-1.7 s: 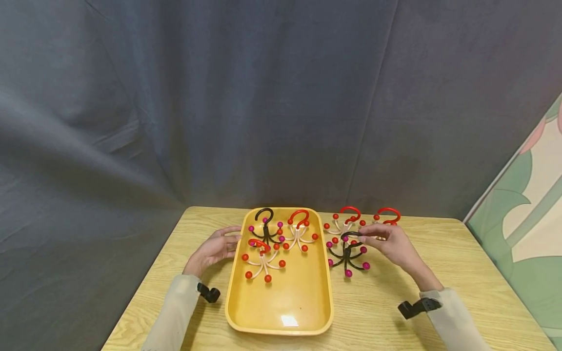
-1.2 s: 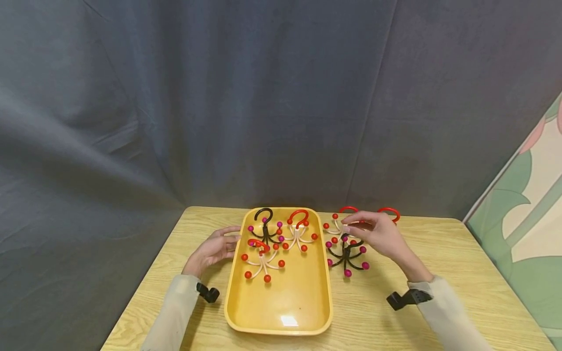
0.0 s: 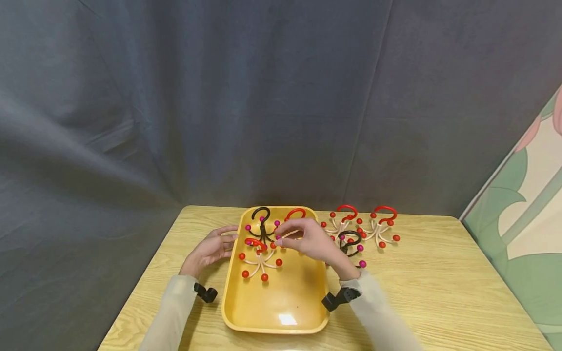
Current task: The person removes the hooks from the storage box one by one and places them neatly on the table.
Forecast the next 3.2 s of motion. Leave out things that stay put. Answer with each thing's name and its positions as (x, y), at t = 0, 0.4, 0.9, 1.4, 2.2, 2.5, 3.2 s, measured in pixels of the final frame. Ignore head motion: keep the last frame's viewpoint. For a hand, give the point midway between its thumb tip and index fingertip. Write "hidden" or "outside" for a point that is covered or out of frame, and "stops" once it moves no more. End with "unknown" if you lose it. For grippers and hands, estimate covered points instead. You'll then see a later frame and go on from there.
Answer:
white claw hanger with red hook and red balls: (260, 259) (260, 259) (260, 259) (260, 259) (259, 258) (260, 255) (277, 246)
right hand: (282, 240) (267, 243) (263, 246) (266, 243) (267, 240) (268, 238) (289, 226)

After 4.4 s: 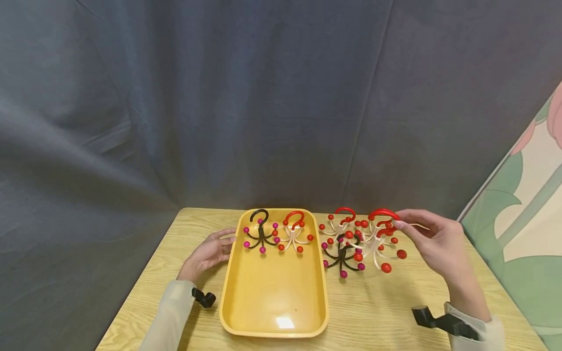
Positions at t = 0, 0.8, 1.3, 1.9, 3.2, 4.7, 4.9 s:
white claw hanger with red hook and red balls: (376, 240) (390, 249) (389, 251) (385, 254) stops
right hand: (401, 222) (415, 233) (412, 235) (406, 239) (406, 230) (310, 211) (308, 211)

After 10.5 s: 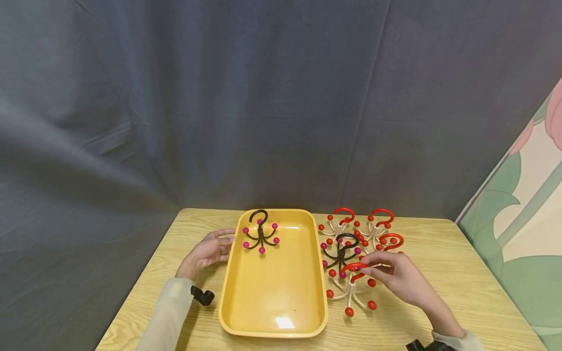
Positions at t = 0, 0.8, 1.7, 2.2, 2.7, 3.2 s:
right hand: (368, 268) (367, 271) (364, 264) (336, 245) (303, 225) (286, 206)

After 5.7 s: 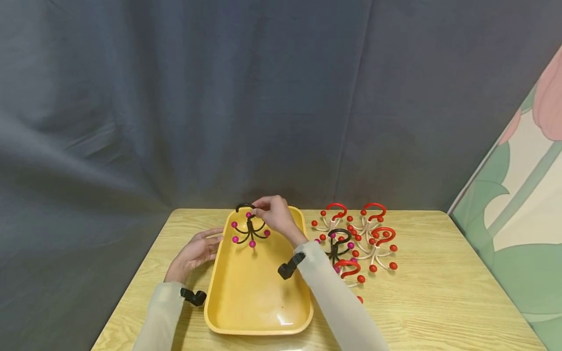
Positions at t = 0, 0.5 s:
right hand: (259, 210) (267, 199)

